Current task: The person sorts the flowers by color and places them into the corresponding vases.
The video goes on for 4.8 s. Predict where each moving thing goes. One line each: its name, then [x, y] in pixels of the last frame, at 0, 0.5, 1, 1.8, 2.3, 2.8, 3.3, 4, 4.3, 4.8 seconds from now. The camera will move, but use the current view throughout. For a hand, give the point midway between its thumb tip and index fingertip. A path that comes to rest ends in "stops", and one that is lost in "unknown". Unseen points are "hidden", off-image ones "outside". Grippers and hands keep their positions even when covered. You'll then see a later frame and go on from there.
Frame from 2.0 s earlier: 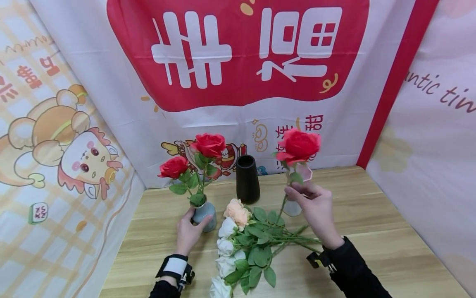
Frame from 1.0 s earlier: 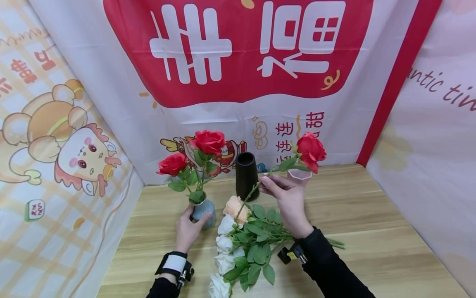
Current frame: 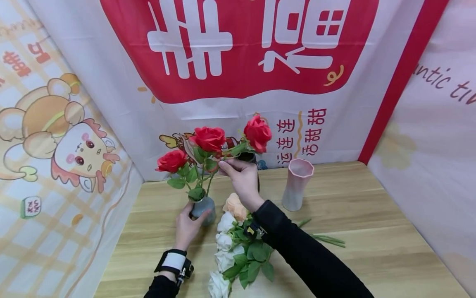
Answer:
red rose: [257, 133] [247, 133] [197, 141] [194, 134] [219, 126] [220, 120] [235, 121] [225, 127] [188, 148] [194, 162]
right hand: [218, 162] [209, 164] [186, 177] [184, 175] [194, 167] [196, 164] [201, 161] [194, 168] [188, 186] [189, 195]

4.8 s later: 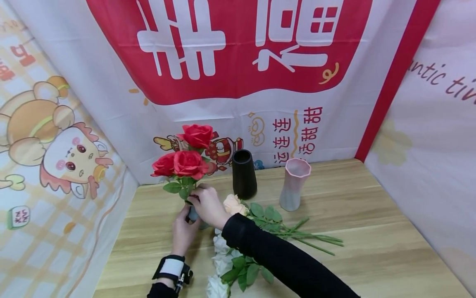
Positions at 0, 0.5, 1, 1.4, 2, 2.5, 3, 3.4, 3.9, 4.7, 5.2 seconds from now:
left hand: [196, 210] [199, 207] [199, 207] [199, 207] [200, 224] [234, 205] [234, 178] [234, 170] [234, 162] [240, 166] [241, 167]
right hand: [185, 198] [210, 203] [238, 214] [261, 232] [269, 244] [268, 245] [269, 244] [272, 247] [271, 248] [276, 248] [276, 245]

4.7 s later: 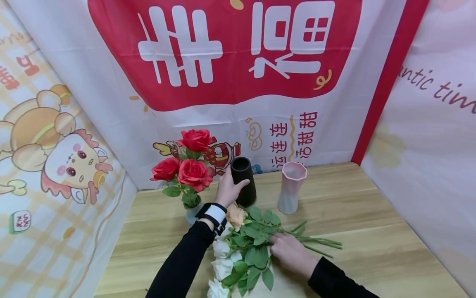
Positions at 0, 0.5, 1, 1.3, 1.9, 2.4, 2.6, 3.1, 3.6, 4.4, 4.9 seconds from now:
white rose: [218, 290] [216, 286] [220, 280] [221, 257] [235, 227] [286, 145] [322, 129] [342, 119] [359, 107] [300, 99] [250, 83]
right hand: [274, 252] [275, 249] [276, 245] [277, 240] [278, 224] [280, 205] [282, 198] [285, 186] [277, 159] [250, 151] [237, 149]

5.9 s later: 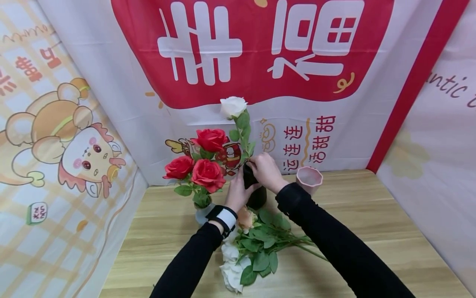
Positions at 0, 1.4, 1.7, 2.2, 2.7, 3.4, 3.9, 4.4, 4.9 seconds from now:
white rose: [234, 107] [231, 129] stops
white rose: [230, 252] [230, 252] [230, 252] [230, 252] [231, 252] [233, 252] [240, 253] [244, 251] [248, 232]
right hand: [245, 164] [269, 220] [276, 236] [278, 240] [279, 239] [285, 239] [289, 238] [291, 232] [293, 223]

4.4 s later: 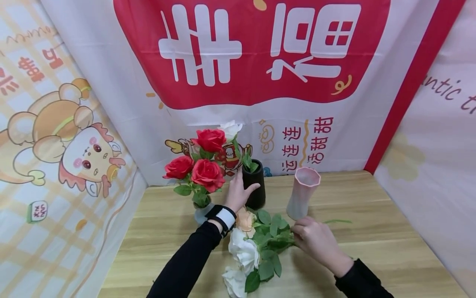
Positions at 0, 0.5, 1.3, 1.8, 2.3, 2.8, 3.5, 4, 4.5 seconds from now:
white rose: [243, 250] [247, 231] [301, 150] [342, 118] [372, 104] [399, 96] [412, 113] [389, 118] [375, 124]
right hand: [289, 232] [291, 222] [302, 202] [308, 181] [312, 163] [320, 143] [315, 133] [302, 137] [298, 137]

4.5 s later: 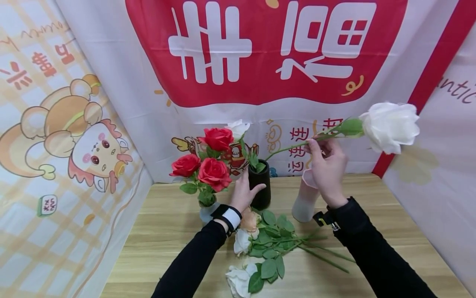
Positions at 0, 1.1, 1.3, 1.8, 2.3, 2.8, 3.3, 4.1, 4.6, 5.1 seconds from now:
white rose: [390, 127] [285, 103] [274, 96] [262, 93] [258, 108] [262, 111] stops
right hand: [307, 138] [265, 147] [260, 144] [257, 140] [257, 153] [265, 165] [269, 177] [277, 230] [282, 241] [288, 240]

